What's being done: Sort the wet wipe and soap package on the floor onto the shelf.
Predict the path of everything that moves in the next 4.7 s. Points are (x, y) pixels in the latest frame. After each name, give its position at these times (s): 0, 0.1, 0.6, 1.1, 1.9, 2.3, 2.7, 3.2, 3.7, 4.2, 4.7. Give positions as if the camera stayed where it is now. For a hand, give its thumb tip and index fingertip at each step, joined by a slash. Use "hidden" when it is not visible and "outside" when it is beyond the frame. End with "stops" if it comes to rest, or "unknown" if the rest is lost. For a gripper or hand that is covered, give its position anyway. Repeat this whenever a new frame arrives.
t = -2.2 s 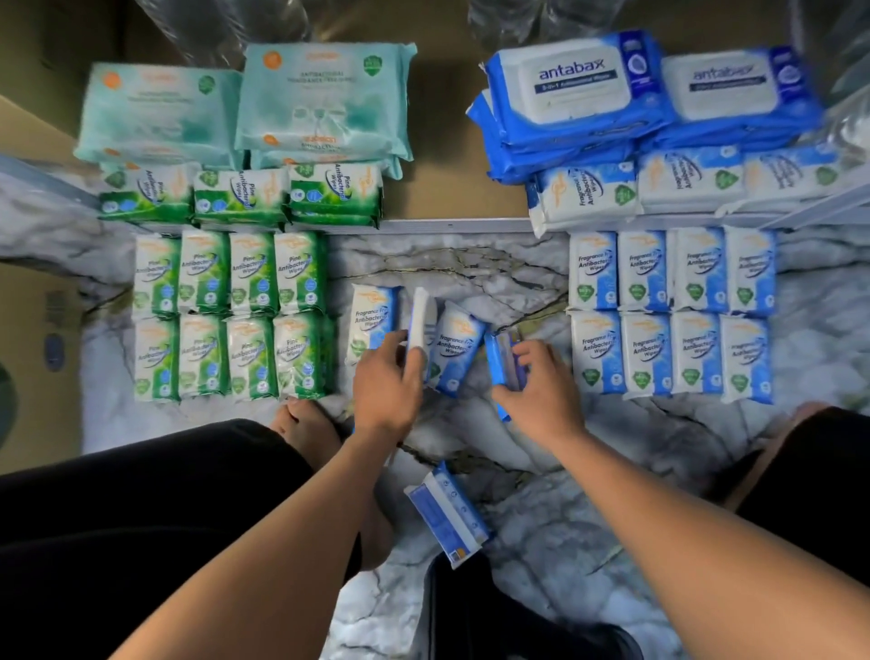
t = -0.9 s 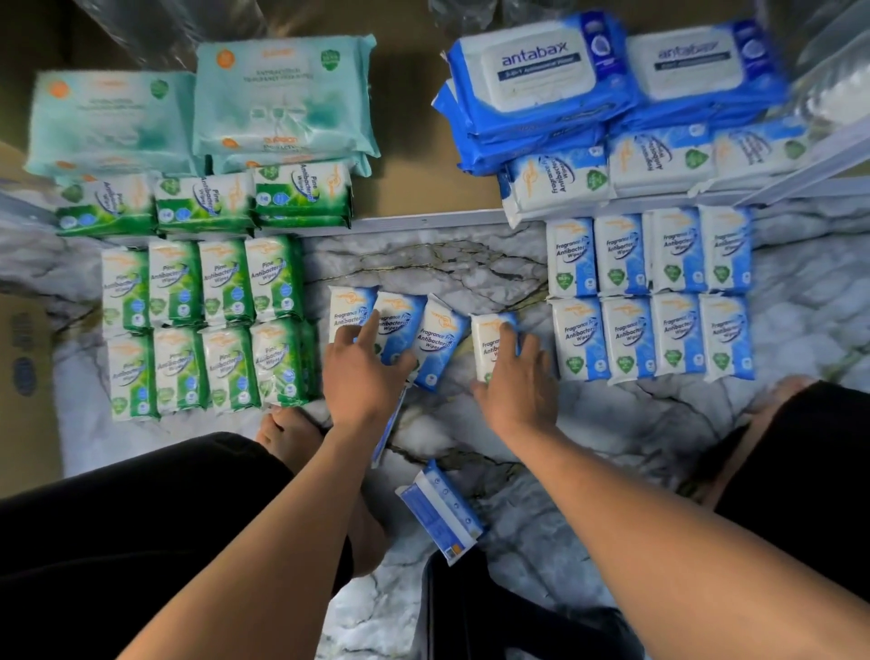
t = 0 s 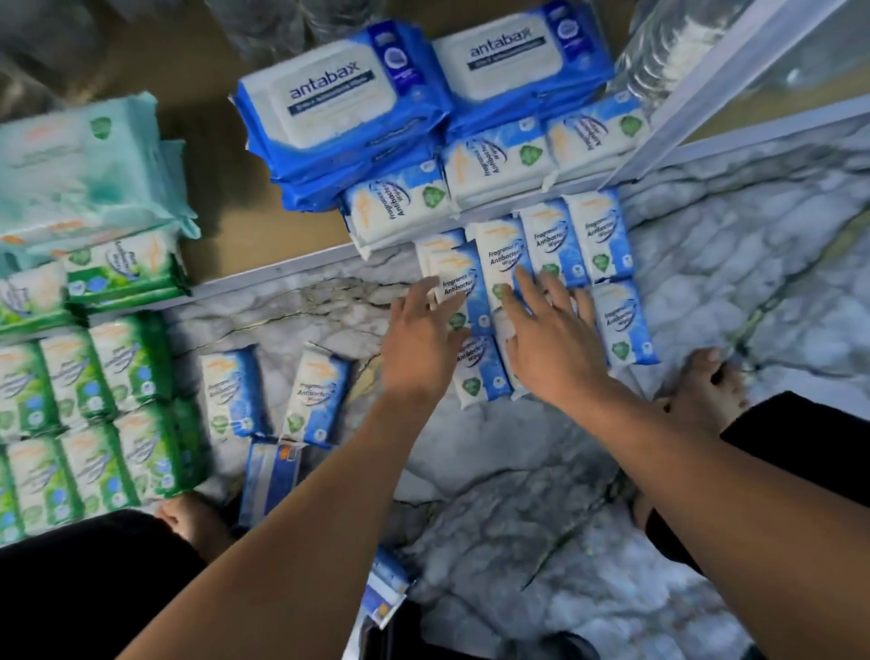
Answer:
small blue and white wipes packet: (269, 479) (269, 479) (269, 479) (264, 490) (294, 481) (323, 487) (334, 499) (322, 492) (342, 482) stops
small blue and white wipes packet: (382, 582) (382, 582) (382, 582) (382, 582) (393, 487) (419, 455) (419, 484) (440, 458) (440, 471) (435, 477) (441, 467)
left hand: (464, 329)/(458, 295) (457, 314)/(451, 279) (413, 329)/(399, 300) (290, 494)/(273, 455) (310, 500)/(273, 478) (340, 516)/(302, 480) (331, 516)/(327, 480) (331, 520)/(300, 495) (362, 517)/(320, 473) (364, 516)/(321, 474) (363, 524)/(324, 478)
right hand: (515, 332)/(510, 283) (513, 332)/(505, 274) (483, 371)/(475, 301) (391, 561)/(405, 521) (401, 497)/(409, 476) (430, 510)/(434, 467) (421, 504)/(428, 473) (442, 491)/(461, 463) (455, 510)/(445, 452) (439, 493)/(433, 454) (440, 512)/(454, 446)

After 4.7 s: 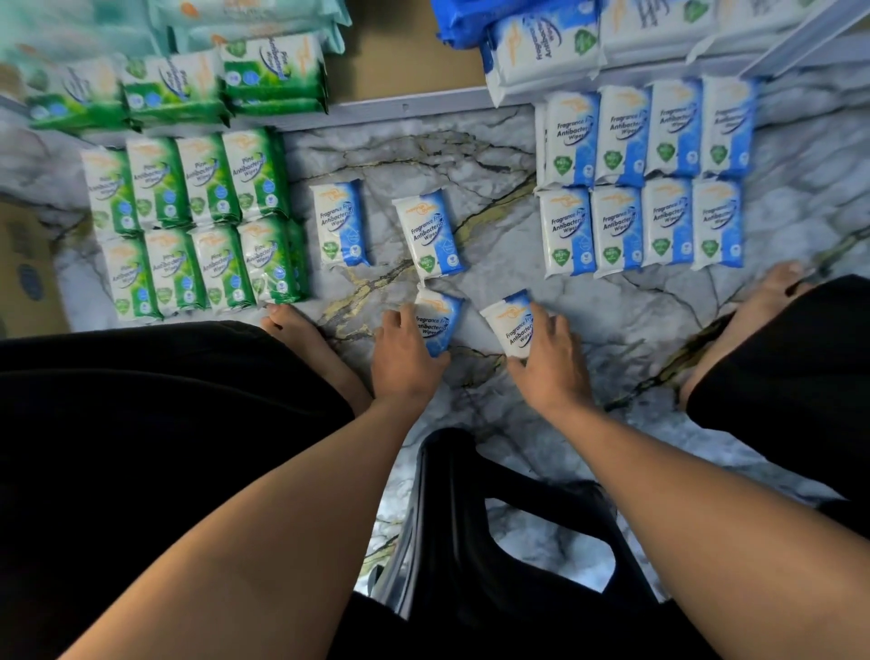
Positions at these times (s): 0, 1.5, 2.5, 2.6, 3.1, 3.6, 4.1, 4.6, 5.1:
small blue and white wipes packet: (340, 223) (340, 223) (340, 223) (340, 223) (356, 221) (377, 224) (504, 255) (575, 237) (571, 226)
small blue and white wipes packet: (428, 235) (428, 235) (428, 235) (428, 235) (446, 244) (455, 257) (566, 252) (622, 225) (622, 221)
small blue and white wipes packet: (434, 323) (670, 220) stops
small blue and white wipes packet: (515, 327) (727, 215) stops
left hand: (445, 355)/(413, 313) (669, 265)/(674, 229) (483, 233)/(468, 188) (431, 238)/(410, 197) (394, 239)/(364, 226) (392, 245)/(360, 216) (512, 279)/(486, 228) (585, 259)/(575, 222) (569, 257)/(574, 207)
right hand: (512, 360)/(535, 307) (741, 252)/(734, 217) (571, 234)/(565, 196) (515, 244)/(507, 207) (458, 285)/(461, 258) (463, 284)/(478, 242) (565, 284)/(587, 251) (628, 252)/(638, 229) (631, 263)/(630, 212)

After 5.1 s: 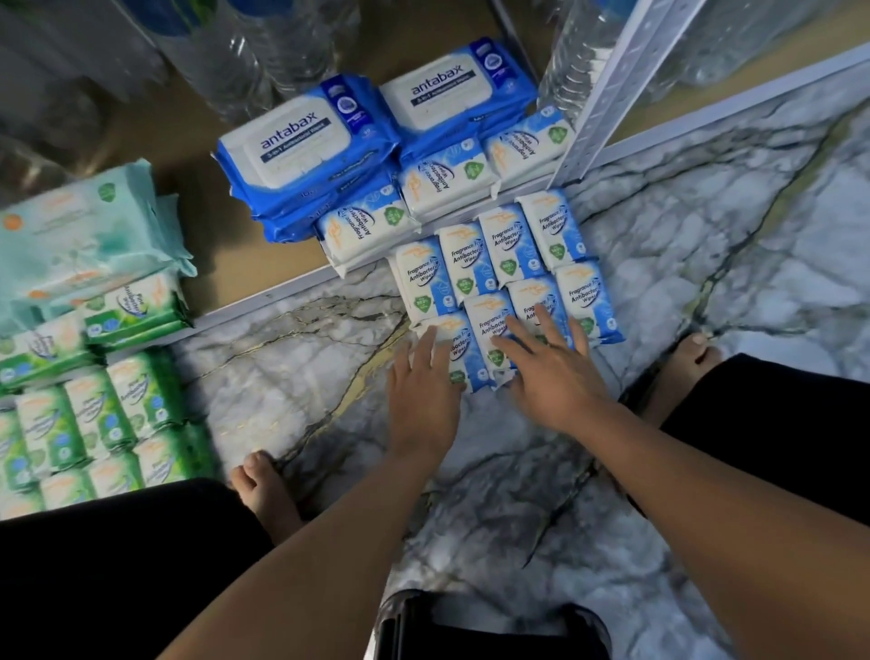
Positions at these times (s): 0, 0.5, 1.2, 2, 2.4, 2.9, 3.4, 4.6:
stack of three blue Antabax wipes packs: (306, 152) (306, 152) (306, 152) (306, 152) (306, 152) (301, 151) (304, 151) (272, 161)
left hand: (456, 383)/(445, 338) (459, 379)/(446, 337) (449, 333)/(429, 289) (250, 244)/(198, 160) (270, 207)/(224, 181) (253, 187)/(229, 171) (241, 171)/(237, 142) (216, 181)/(195, 166)
right hand: (511, 375)/(495, 329) (535, 340)/(556, 295) (508, 300)/(519, 253) (383, 194)/(413, 94) (357, 168)/(388, 111) (344, 121)/(369, 102) (335, 133)/(365, 117) (293, 127)/(329, 133)

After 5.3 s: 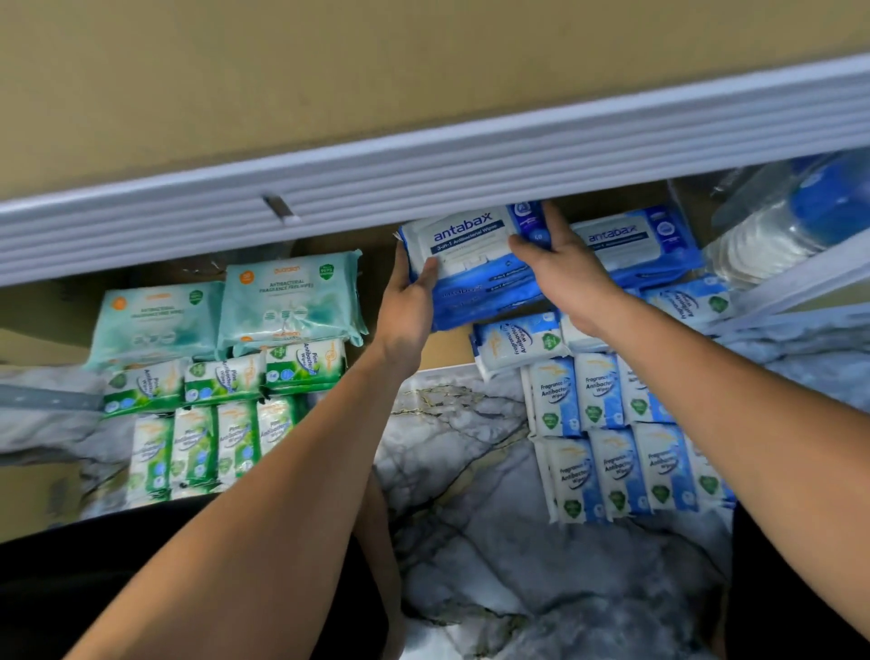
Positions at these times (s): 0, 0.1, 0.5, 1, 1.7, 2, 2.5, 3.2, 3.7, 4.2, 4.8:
stack of three blue Antabax wipes packs: (476, 259) (494, 259) (608, 367) outside outside outside outside outside outside outside outside
left hand: (436, 262)/(418, 237) (449, 261)/(430, 233) (566, 384)/(556, 321) unknown
right hand: (511, 234)/(535, 194) (538, 236)/(568, 191) (736, 385)/(781, 304) unknown

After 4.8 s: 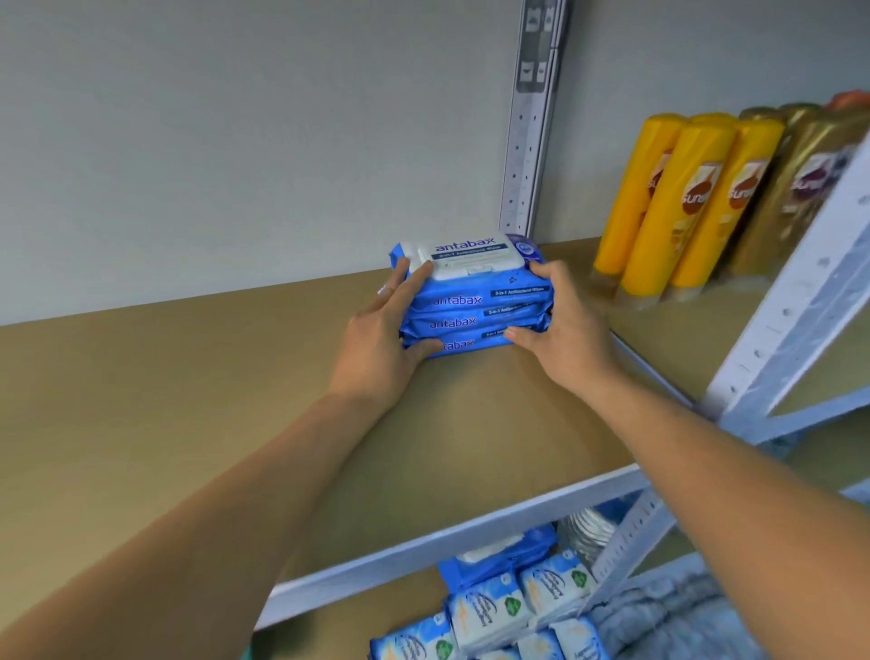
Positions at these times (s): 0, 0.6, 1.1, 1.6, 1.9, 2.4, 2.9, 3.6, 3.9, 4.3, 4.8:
stack of three blue Antabax wipes packs: (469, 291) (478, 246) stops
stack of two blue Antabax wipes packs: (496, 557) (496, 557) (496, 557) (496, 557) (496, 557) (496, 557) (496, 557) (481, 531) (469, 533) (465, 523) (493, 593)
left hand: (439, 342)/(427, 261) (452, 284)/(442, 216) (447, 291)/(443, 215) (488, 394)/(453, 306) outside/(472, 549) outside (477, 654)/(448, 608) (466, 554)/(442, 529) (447, 554)/(423, 518) (444, 549)/(427, 513) (458, 633)/(441, 573)
right hand: (505, 332)/(532, 276) (507, 278)/(525, 233) (503, 273)/(526, 213) (511, 399)/(528, 325) (587, 587)/(574, 473) outside/(599, 647) (536, 627)/(541, 563) (495, 532)/(517, 498) (482, 546)/(502, 503) (484, 530)/(502, 482) (519, 605)/(541, 538)

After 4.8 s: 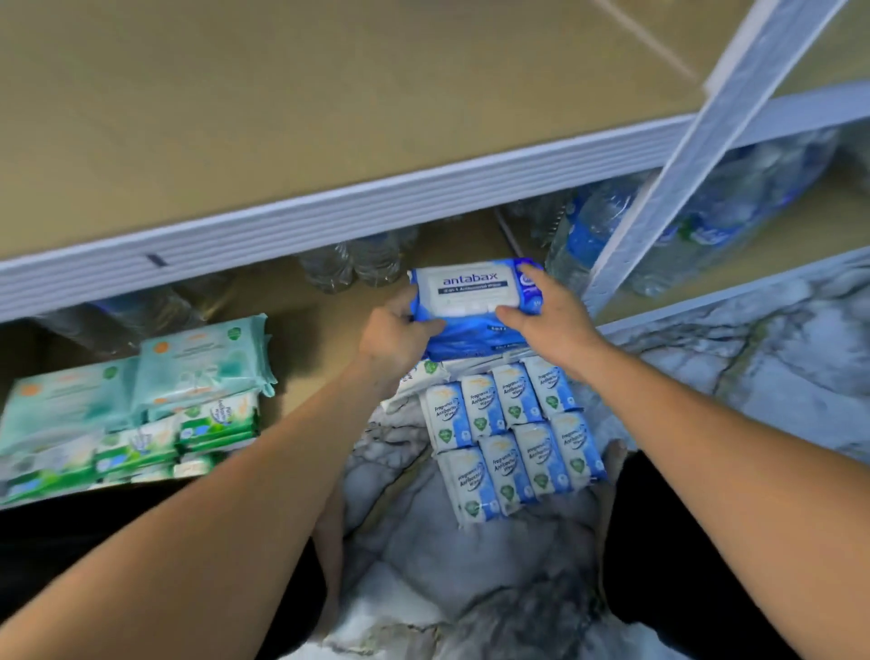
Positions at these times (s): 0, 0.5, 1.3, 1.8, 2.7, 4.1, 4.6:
stack of two blue Antabax wipes packs: (473, 305) (496, 291) (309, 59) (304, 57) (319, 48) outside outside
left hand: (441, 325)/(427, 289) (413, 329)/(362, 236) (238, 37)/(192, 10) (234, 107)/(212, 40) (262, 119)/(201, 29) outside outside
right hand: (495, 309)/(521, 265) (561, 292)/(596, 208) (369, 30)/outside (428, 89)/(422, 22) (428, 103)/outside outside outside

